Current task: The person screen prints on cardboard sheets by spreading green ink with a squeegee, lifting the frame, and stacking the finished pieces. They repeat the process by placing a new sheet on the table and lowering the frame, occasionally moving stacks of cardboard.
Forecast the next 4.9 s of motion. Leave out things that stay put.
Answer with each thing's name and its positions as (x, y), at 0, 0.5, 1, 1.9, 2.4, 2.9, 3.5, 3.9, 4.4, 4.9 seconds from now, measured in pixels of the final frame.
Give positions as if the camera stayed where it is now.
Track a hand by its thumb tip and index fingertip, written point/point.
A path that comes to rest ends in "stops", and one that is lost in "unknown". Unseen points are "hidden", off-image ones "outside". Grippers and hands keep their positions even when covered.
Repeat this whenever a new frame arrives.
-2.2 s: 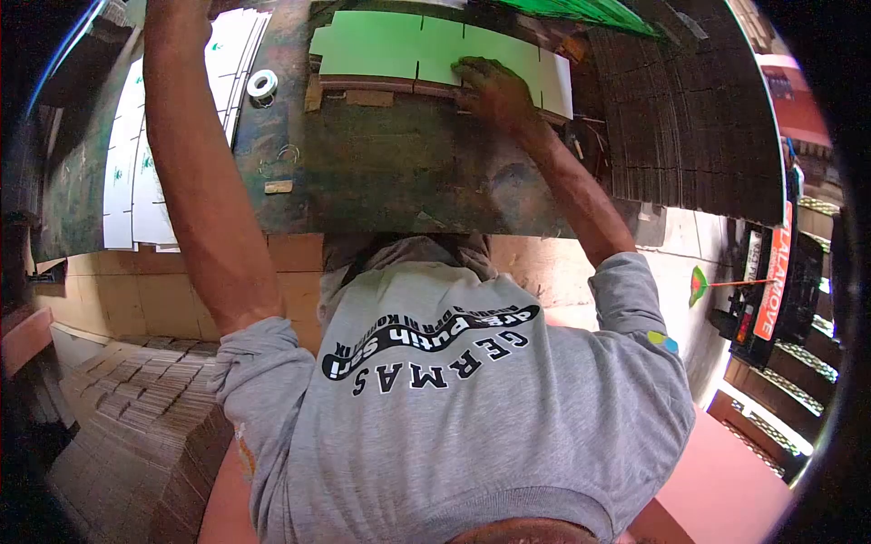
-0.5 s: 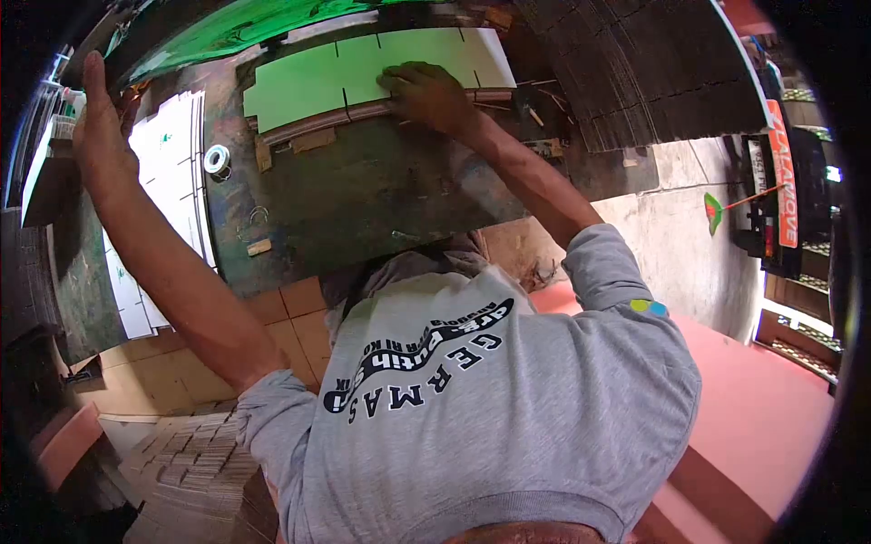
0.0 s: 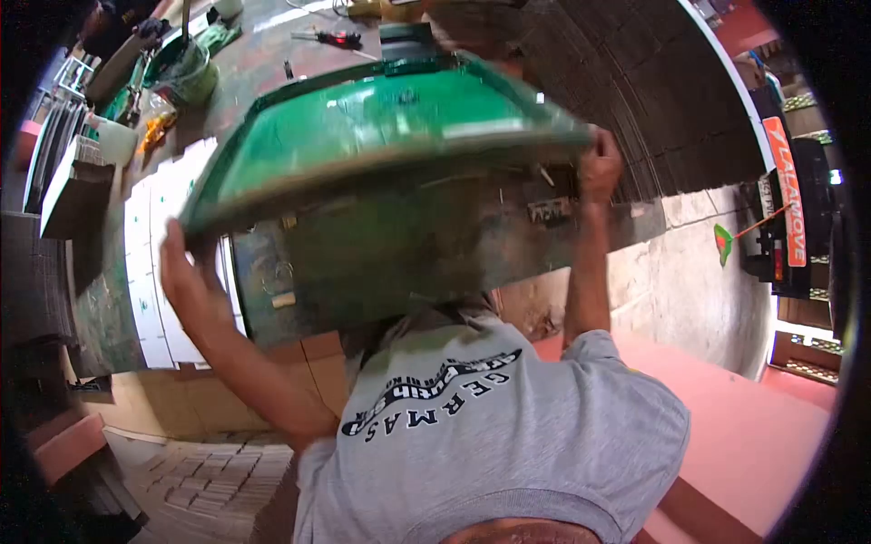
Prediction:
green screen printing frame: (388, 136) (380, 176) stops
dark ink squeegee: (407, 44) (407, 44) (407, 44) (406, 53) (399, 56) (437, 136) (420, 98) (405, 116) (291, 181) (275, 131)
left hand: (168, 226)/(178, 216) (228, 231)/(238, 258) (242, 235)/(259, 268) (252, 205)/(213, 212) (411, 186)/(367, 166) (406, 188)/(373, 177) (405, 188)/(372, 181) (399, 188)/(370, 183) (393, 194)/(374, 204) (395, 195)/(379, 212)
right hand: (585, 125)/(582, 126) outside outside (397, 42)/(391, 32) (405, 47)/(397, 27) (463, 138)/(443, 123) (442, 98)/(431, 81) (425, 111)/(415, 97) (317, 170)/(302, 156) (290, 136)/(300, 106)

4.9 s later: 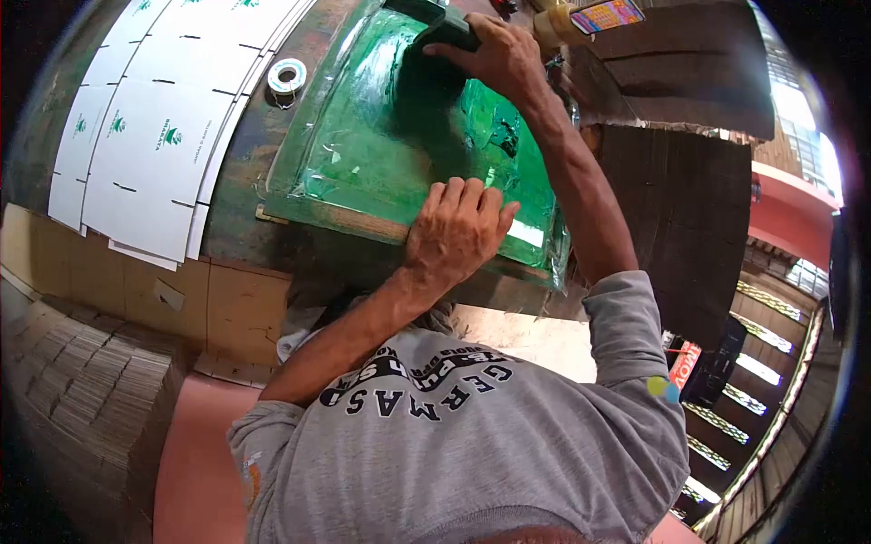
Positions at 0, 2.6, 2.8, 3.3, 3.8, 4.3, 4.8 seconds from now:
green screen printing frame: (425, 136) hidden (552, 21) (554, 6) (520, 55) (452, 141) (436, 144)
dark ink squeegee: (444, 41) hidden hidden hidden hidden (587, 112) (537, 107)
white die-cut cardboard sheet: hidden hidden (61, 139) (101, 101) (142, 70) stops

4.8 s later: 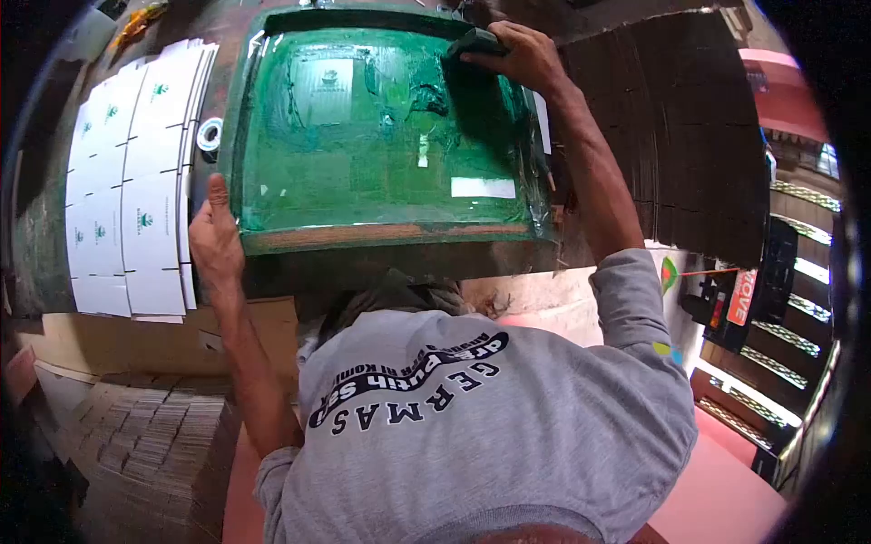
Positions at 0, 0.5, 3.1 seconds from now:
green screen printing frame: (388, 129) (369, 136) outside
dark ink squeegee: (475, 52) (458, 79) hidden
left hand: (217, 175)/(238, 203) (213, 173)/(232, 210) (161, 239)/(162, 223)
right hand: (470, 58)/(491, 41) (452, 84)/(457, 62) unknown

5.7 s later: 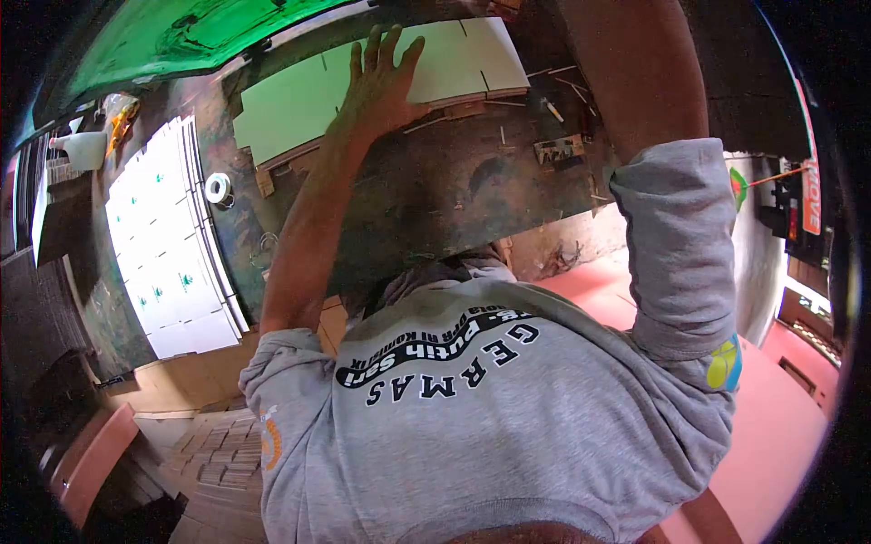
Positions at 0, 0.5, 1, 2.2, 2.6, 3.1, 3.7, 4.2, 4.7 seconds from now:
green screen printing frame: hidden hidden (259, 60) (338, 130) (328, 137) (306, 158) (271, 173) (280, 175) (284, 170)
dark ink squeegee: hidden hidden hidden (426, 74) (404, 38) (287, 76) (252, 93) (251, 156) (254, 100)

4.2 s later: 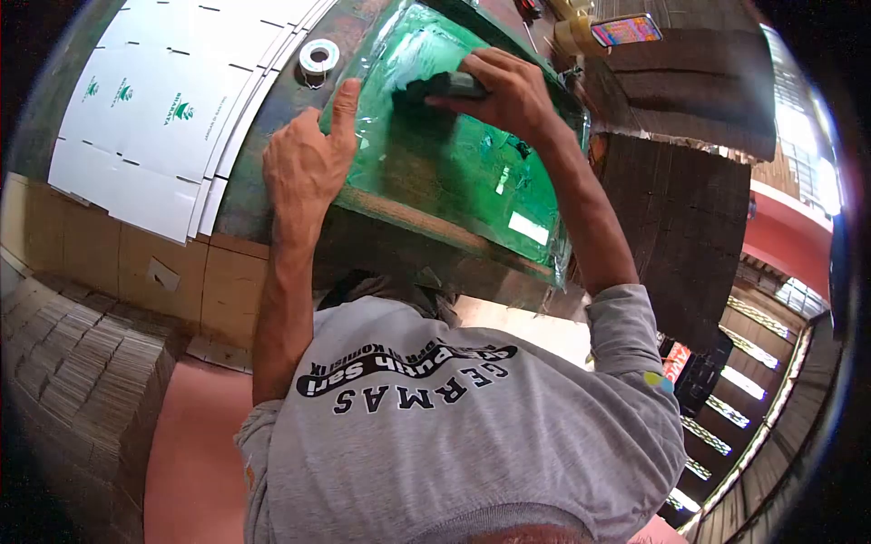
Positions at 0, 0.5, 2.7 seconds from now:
green screen printing frame: (452, 139) (455, 138) (607, 68)
dark ink squeegee: (441, 92) (474, 56) hidden
left hand: (357, 89)/(317, 126) (358, 87)/(314, 124) (61, 127)/(70, 108)
right hand: (442, 88)/(469, 67) (464, 68)/(501, 59) unknown

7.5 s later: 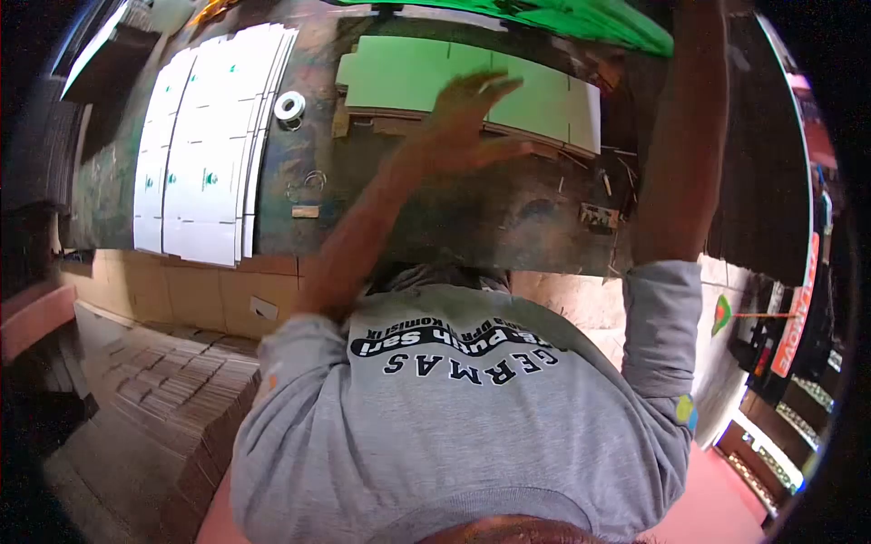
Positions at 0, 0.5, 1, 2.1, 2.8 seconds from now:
green screen printing frame: (558, 16) (403, 112) (406, 109) (428, 114) (441, 115)
dark ink squeegee: hidden (495, 78) (375, 74) (531, 33) (545, 65)
left hand: (518, 161)/(516, 76) (238, 138)/(292, 140) (290, 130)/(297, 157) (283, 127)/(300, 167) (286, 127)/(297, 173)

